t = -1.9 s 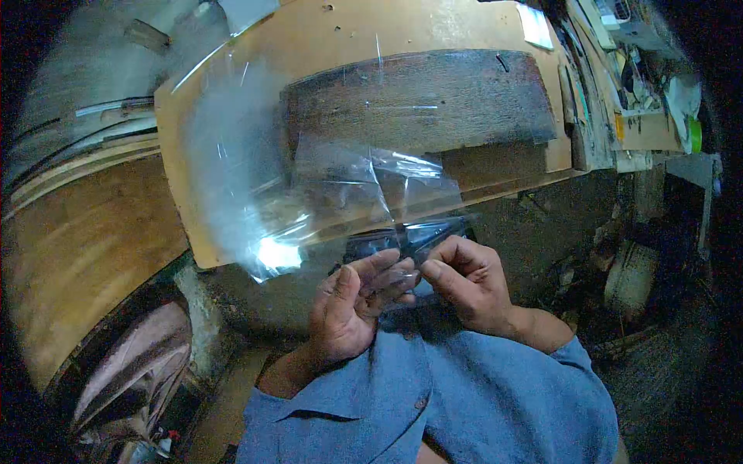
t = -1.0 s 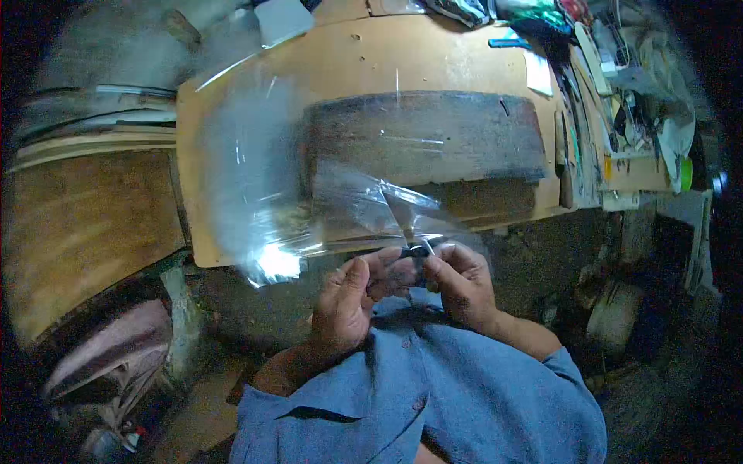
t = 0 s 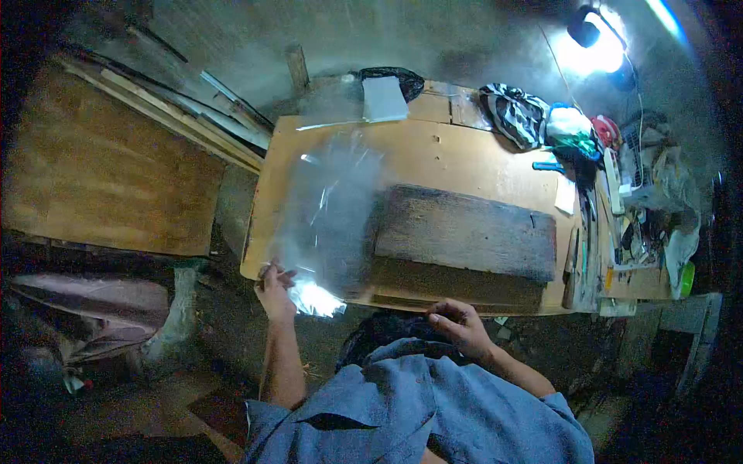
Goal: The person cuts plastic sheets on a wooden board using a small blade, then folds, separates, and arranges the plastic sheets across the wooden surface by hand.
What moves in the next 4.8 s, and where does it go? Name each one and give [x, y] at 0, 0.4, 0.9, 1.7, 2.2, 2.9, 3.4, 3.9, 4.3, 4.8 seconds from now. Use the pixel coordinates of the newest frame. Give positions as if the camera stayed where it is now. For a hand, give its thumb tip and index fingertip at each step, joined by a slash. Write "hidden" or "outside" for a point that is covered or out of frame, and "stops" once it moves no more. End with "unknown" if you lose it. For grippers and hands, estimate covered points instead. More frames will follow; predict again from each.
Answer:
left hand: [274, 266]/[277, 260] [287, 278]/[272, 275] [284, 310]/[256, 299] [325, 350]/[316, 346] [345, 320]/[340, 322] [345, 333]/[341, 333] [352, 334]/[346, 334] [350, 342]/[344, 347] [344, 347]/[340, 351] [353, 348]/[348, 350]
right hand: [432, 317]/[431, 315] [432, 302]/[431, 296] [468, 163]/[478, 154] [505, 259]/[513, 242] [550, 271]/[561, 267] [556, 276]/[558, 275] [555, 270]/[555, 269] [580, 224]/[576, 226] [572, 204]/[572, 209] [553, 229]/[556, 224]

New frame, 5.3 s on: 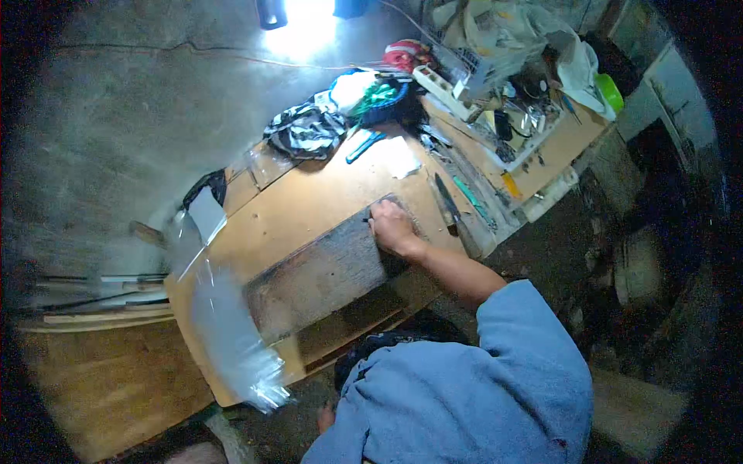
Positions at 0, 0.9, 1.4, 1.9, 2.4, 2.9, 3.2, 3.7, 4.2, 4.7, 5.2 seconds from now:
small dark blade: [371, 218] [507, 191] hidden hidden hidden hidden hidden hidden hidden hidden hidden
left hand: [329, 401]/[327, 403] [320, 395]/[309, 399] [329, 399]/[321, 403] [329, 399]/[326, 404] [325, 399]/[321, 400] [326, 400]/[330, 399] [327, 401]/[323, 403] [329, 401]/[329, 405] stops
right hand: [370, 219]/[376, 214] [508, 193]/[509, 191] [489, 203]/[487, 201] [491, 202]/[489, 204] [491, 199]/[489, 200] [490, 200]/[489, 201] [489, 202]/[488, 203] [490, 200]/[488, 200] [491, 200]/[489, 199] [492, 195]/[491, 194] [502, 204]/[498, 193]

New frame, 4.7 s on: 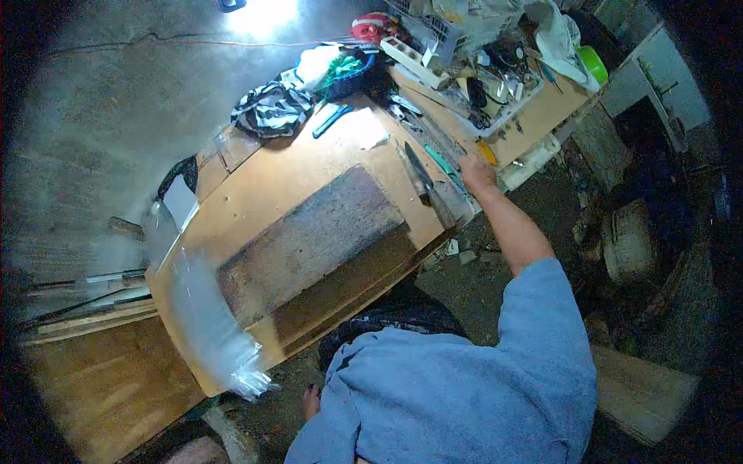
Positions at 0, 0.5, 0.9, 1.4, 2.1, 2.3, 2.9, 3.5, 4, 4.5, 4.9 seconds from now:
clear plastic sheet: hidden hidden hidden hidden hidden hidden hidden hidden [191, 352] [191, 339] [223, 300]
left hand: [313, 384]/[316, 384] [315, 385]/[318, 386] [313, 391]/[312, 390] [313, 408]/[308, 407] [203, 388]/[190, 388] [208, 368]/[189, 366] [210, 360]/[192, 355] [207, 364]/[194, 358] [165, 372]/[157, 362] [180, 364]/[164, 348] [214, 329]/[186, 312]
right hand: [467, 163]/[466, 162] [476, 170]/[472, 160] [425, 199]/[427, 188] [344, 257]/[333, 233] [269, 334]/[275, 325] [254, 336]/[262, 331] [249, 338]/[259, 329] [244, 349]/[246, 334] [228, 335]/[234, 344] [198, 316]/[193, 297] [246, 282]/[242, 238]

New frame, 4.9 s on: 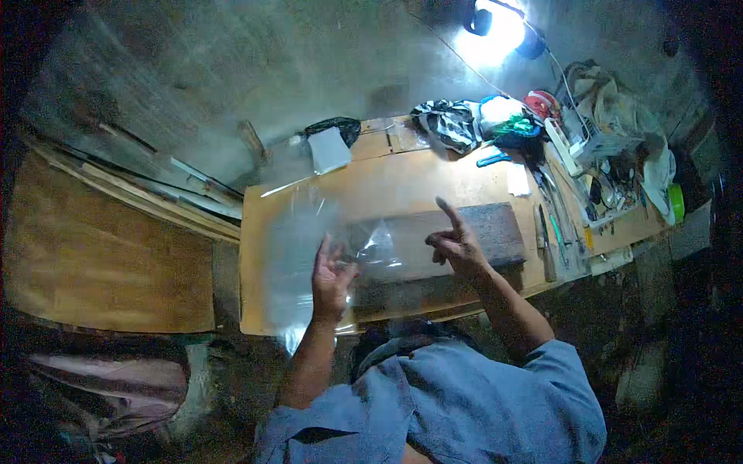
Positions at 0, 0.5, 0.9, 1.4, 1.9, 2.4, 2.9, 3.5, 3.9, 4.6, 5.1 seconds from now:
clear plastic sheet: [389, 244] [411, 255] [416, 265] [425, 263] [422, 259] [419, 260] [421, 258] [425, 262] [438, 244] [437, 251] [441, 251]
left hand: [354, 265]/[325, 237] [383, 280]/[363, 261] [372, 286]/[358, 274] [390, 289]/[384, 288] [387, 280]/[390, 290] [372, 267]/[386, 274] [392, 268]/[394, 273] [388, 266]/[391, 268] [389, 247]/[392, 247] [398, 279]/[409, 282] [393, 282]/[408, 287]
right hand: [434, 237]/[440, 203] [448, 247]/[449, 235] [473, 241]/[473, 243] [476, 241]/[475, 246] [470, 240]/[466, 242] [457, 249]/[452, 253] [457, 242]/[455, 247] [462, 250]/[443, 265] [475, 220]/[476, 190] [480, 237]/[479, 230] [473, 223]/[465, 212]

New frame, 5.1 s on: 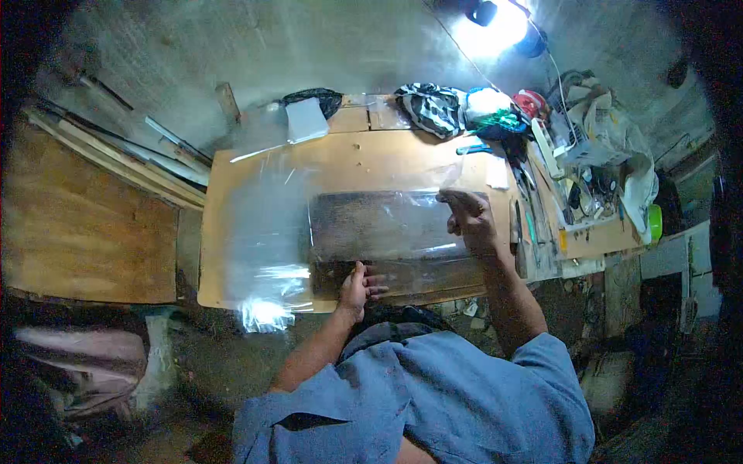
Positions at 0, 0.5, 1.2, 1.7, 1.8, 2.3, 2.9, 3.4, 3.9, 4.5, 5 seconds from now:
clear plastic sheet: hidden hidden hidden hidden hidden hidden hidden [269, 238] [289, 243] [311, 248] [348, 229]
left hand: [358, 261]/[373, 268] [358, 262]/[373, 270] [332, 272]/[314, 275] [333, 275]/[321, 275] [333, 276]/[321, 276] [335, 279]/[319, 276] [330, 257]/[307, 234] [315, 245]/[313, 242] [320, 287]/[317, 282] [338, 319]/[337, 310] [305, 267]/[313, 253]
right hand: [450, 206]/[442, 194] [439, 213]/[441, 207] [447, 227]/[457, 210] [432, 251]/[437, 231] [422, 273]/[423, 252] [430, 288]/[417, 271] [415, 289]/[414, 271] [408, 288]/[408, 271] [357, 240]/[346, 253] [345, 264]/[349, 262] [392, 251]/[375, 234]

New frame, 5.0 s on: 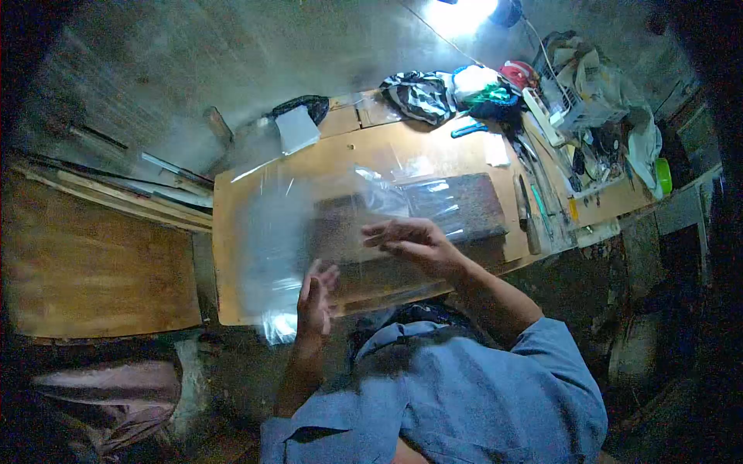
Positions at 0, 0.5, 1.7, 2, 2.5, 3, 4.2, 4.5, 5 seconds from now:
clear plastic sheet: [348, 232] [400, 220] [408, 211] [408, 213] [408, 213] [408, 213] hidden hidden hidden
clear plastic sheet: hidden hidden hidden [279, 249] [275, 246] [319, 242] [404, 218] [411, 219] [407, 213]
left hand: [312, 276]/[320, 260] [363, 232]/[367, 233] [298, 281]/[275, 265] [285, 281]/[277, 272] [268, 283]/[263, 275] [360, 298]/[360, 285] [378, 256]/[372, 251] [378, 277]/[369, 268] [291, 282]/[278, 266]
right hand: [391, 249]/[372, 235] [446, 224]/[439, 218] [467, 231]/[476, 216] [456, 232]/[465, 217] [410, 248]/[414, 238] [356, 259]/[351, 245] [448, 233]/[455, 213] [456, 234]/[470, 210] [456, 228]/[467, 207]

